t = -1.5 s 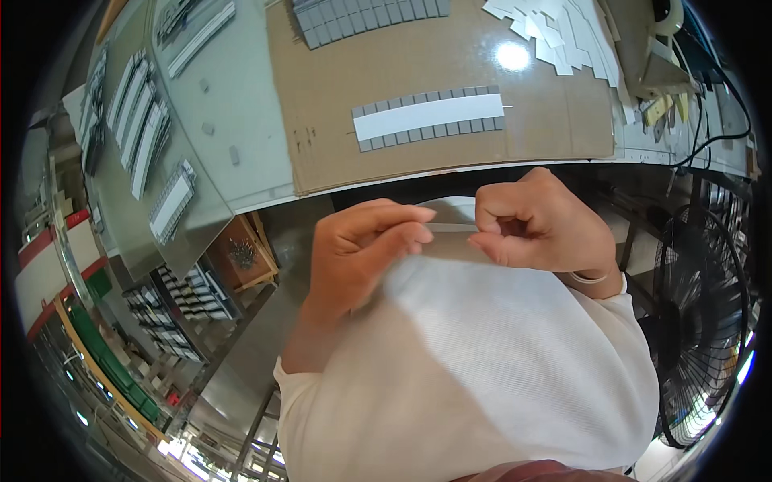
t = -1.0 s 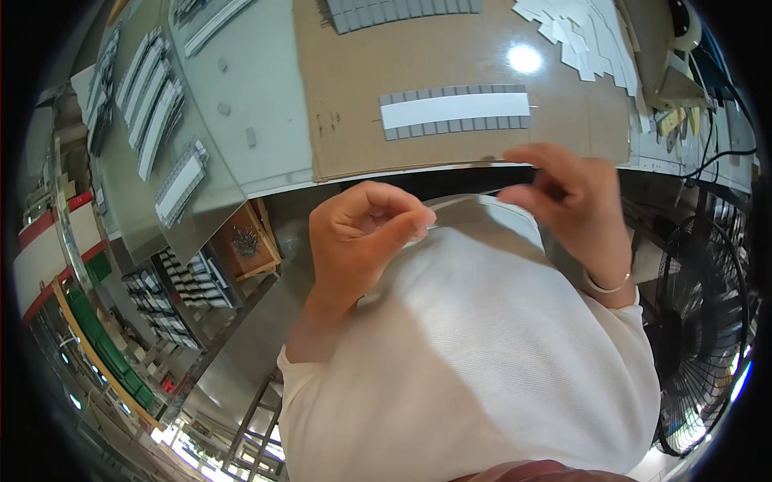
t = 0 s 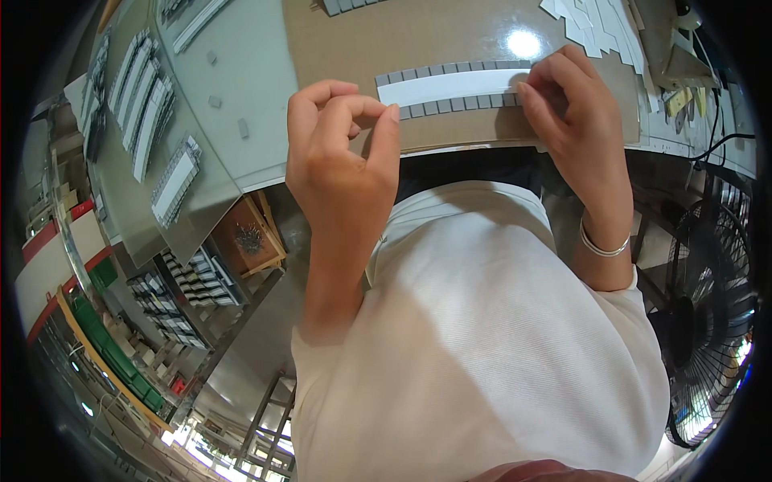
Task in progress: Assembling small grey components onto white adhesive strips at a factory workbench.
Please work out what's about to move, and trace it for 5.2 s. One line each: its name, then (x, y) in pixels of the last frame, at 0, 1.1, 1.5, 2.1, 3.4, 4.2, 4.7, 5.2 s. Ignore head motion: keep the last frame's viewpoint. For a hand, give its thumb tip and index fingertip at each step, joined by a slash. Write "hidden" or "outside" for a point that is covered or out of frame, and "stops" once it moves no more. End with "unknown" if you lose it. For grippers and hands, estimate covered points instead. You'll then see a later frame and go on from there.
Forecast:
grey component row with white strip: (454, 88) (454, 88) (454, 88) (214, 187) (176, 180) stops
row of grey components: hidden hidden hidden hidden (425, 44) (359, 98) (380, 89) (512, 79)
row of grey components: hidden hidden hidden hidden hidden (306, 109) (321, 97) (338, 92)
left hand: (388, 113)/(379, 116) (486, 142)/(497, 103) (395, 164)/(391, 131) (211, 208)/(221, 199) (437, 137)/(445, 72) (408, 103)/(406, 38) (413, 110)/(403, 43) (392, 145)/(368, 94)
right hand: (523, 88)/(536, 89) (522, 169)/(525, 91) (538, 181)/(534, 92) (532, 167)/(518, 68) (547, 65)/(544, 25) (447, 68)/(439, 53) (454, 80)/(453, 65) (595, 93)/(593, 68)

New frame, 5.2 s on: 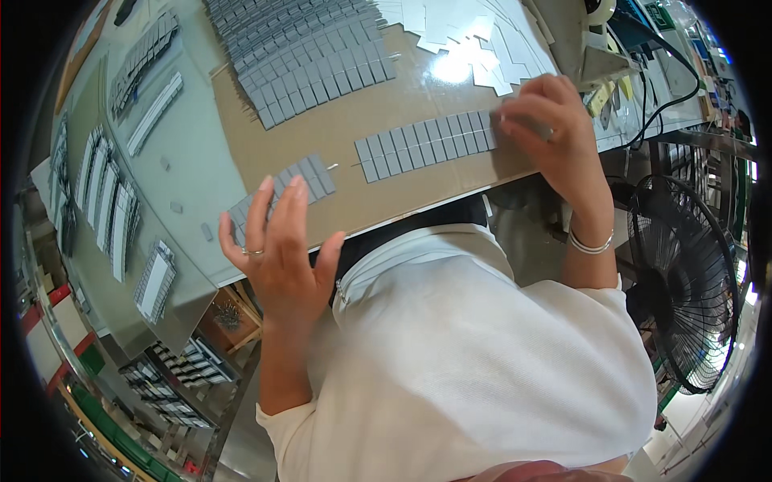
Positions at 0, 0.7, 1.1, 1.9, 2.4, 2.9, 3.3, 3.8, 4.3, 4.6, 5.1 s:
row of grey components: (428, 143) (408, 172) stops
row of grey components: (280, 196) (251, 193) stops
white paper strip: hidden hidden (512, 115) (518, 95) (439, 153) (406, 172) stops
left hand: (336, 227)/(305, 188) (385, 230)/(379, 198) (342, 235)/(328, 211) (358, 224)/(350, 198) (355, 224)/(347, 212) (357, 220)/(351, 217) (357, 220)/(352, 207) (343, 230)/(325, 212) (346, 228)/(326, 207) (352, 232)/(327, 212) (442, 265)/(451, 237)
right hand: (512, 126)/(505, 105) (510, 138)/(512, 93) (535, 175)/(536, 156) (572, 105)/(562, 102) (533, 131)/(519, 119) (476, 137)/(468, 134) (485, 132)/(475, 127) (637, 45)/(621, 50) (648, 117)/(642, 128) (618, 94)/(610, 97) (472, 266)/(497, 256)

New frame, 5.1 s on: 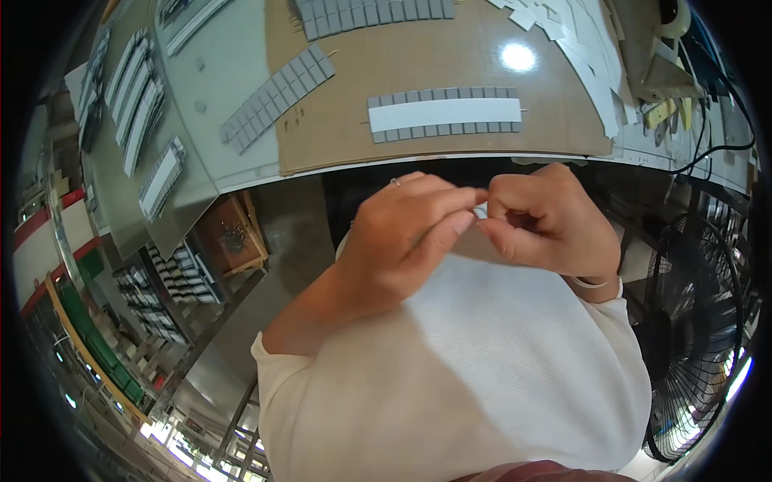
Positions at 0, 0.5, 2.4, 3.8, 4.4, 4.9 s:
row of grey components: (444, 114) (444, 114) (444, 114) (444, 114) (444, 114) (153, 189)
white paper strip: (444, 113) (444, 113) (444, 113) (444, 113) (444, 113) (156, 185)
piece of clear tape: (480, 211) (443, 211) hidden hidden hidden hidden
left hand: (457, 219)/(474, 192) (410, 207)/(396, 204) (382, 137)/(373, 135) (365, 167)/(357, 134) (377, 176)/(384, 169) (142, 213)/(154, 205)
right hand: (489, 231)/(518, 228) (466, 229)/(497, 222) (549, 130)/(560, 118) (699, 83)/(689, 66) (488, 181)/(480, 106) (443, 157)/(439, 69)

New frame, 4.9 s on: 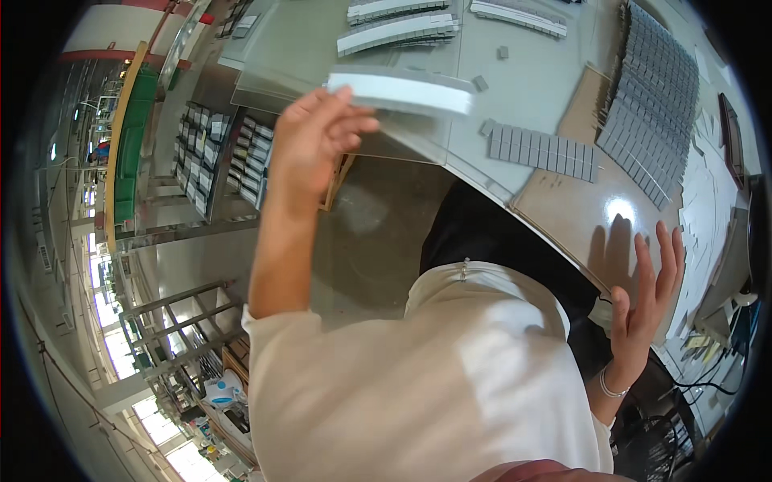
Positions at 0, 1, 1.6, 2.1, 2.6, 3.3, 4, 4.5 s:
row of grey components: (543, 152) (575, 203) (606, 232) stops
white paper strip: hidden hidden (682, 304) (614, 237) (601, 232) (607, 232) stops
left hand: (349, 92)/(361, 98) (541, 270)/(580, 236) (539, 221)/(556, 210) (541, 220)/(552, 217) (540, 218)/(562, 213) (529, 210)/(545, 197) (545, 218)/(562, 198) (564, 312)/(594, 295)
right hand: (612, 289)/(639, 235) (663, 350)/(682, 320) (683, 354)/(691, 344) (657, 278)/(656, 260) (638, 259)/(635, 247) (743, 328)/(743, 317) (706, 357)/(701, 352) (580, 340)/(593, 349)

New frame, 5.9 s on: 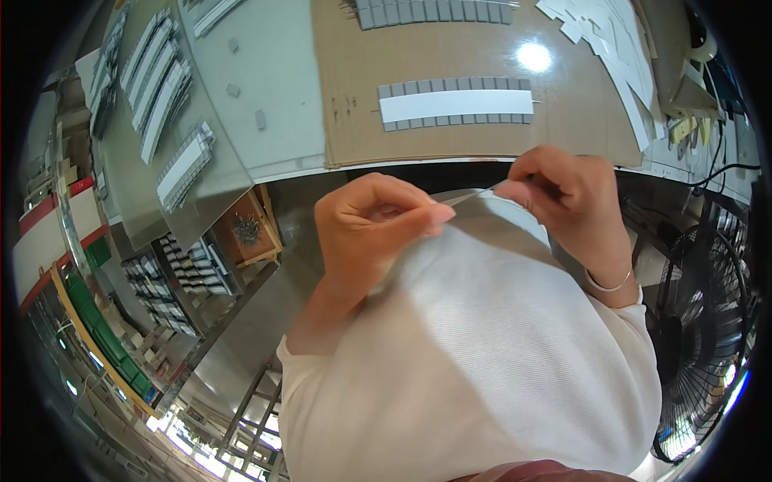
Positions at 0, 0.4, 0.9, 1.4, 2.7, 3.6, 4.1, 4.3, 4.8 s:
row of grey components: (456, 102) (456, 102) (456, 102) (456, 102) (456, 102) (179, 166) (177, 169) (184, 167) (184, 167)
row of grey components: hidden hidden hidden hidden hidden hidden (427, 24) (455, 75) (391, 120)
row of grey components: hidden hidden hidden hidden hidden hidden (424, 4) (438, 31) (423, 45)
white paper strip: (456, 102) (456, 102) (456, 102) (456, 102) (456, 102) (178, 167) (174, 169) (181, 167) (181, 167)
piece of clear tape: (472, 195) (489, 181) (454, 118) (455, 116) hidden hidden hidden hidden hidden
left hand: (433, 206)/(420, 209) (427, 199)/(414, 199) (383, 123)/(374, 124) (388, 123)/(379, 127) (403, 160)/(394, 128) (157, 193)/(167, 188) (199, 165)/(194, 155) (371, 140)/(374, 103) (407, 160)/(409, 123)
right hand: (501, 198)/(519, 176) (547, 174)/(547, 160) (523, 113)/(540, 114) (518, 111)/(532, 106) (534, 188)/(530, 111) (506, 133)/(489, 72) (475, 98)/(474, 31) (488, 158)/(486, 89) (547, 116)/(548, 104)

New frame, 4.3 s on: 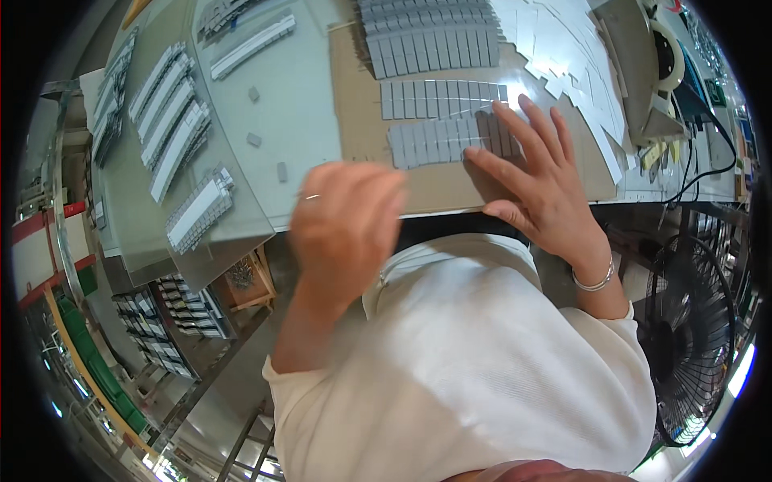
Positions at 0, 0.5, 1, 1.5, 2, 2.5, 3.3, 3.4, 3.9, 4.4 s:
row of grey components: (456, 139) (403, 179) (404, 177) (415, 175) (515, 174) stops
overlapping rows of grey components: hidden (396, 165) (398, 168) (392, 172) (387, 176) (358, 164) stops
row of grey components: (443, 99) (430, 113) stops
white paper strip: (606, 145) (606, 145) (606, 145) (606, 145) (606, 145) (600, 164) (520, 178) stops
left hand: (385, 196)/(391, 165) (414, 213)/(418, 181) (444, 193)/(456, 152) (427, 205)/(432, 171) (396, 228)/(375, 187) (464, 222)/(472, 195) (451, 205)/(454, 199) (451, 204)/(455, 196) (452, 205)/(460, 186) (438, 210)/(447, 190)
right hand: (484, 209)/(481, 148) (532, 167)/(532, 158) (483, 177)/(481, 166) (497, 177)/(495, 164) (588, 181)/(592, 162) (625, 204)/(623, 186) (568, 170)/(558, 162) (568, 169)/(557, 163) (565, 167)/(553, 161) (674, 142)/(670, 132)

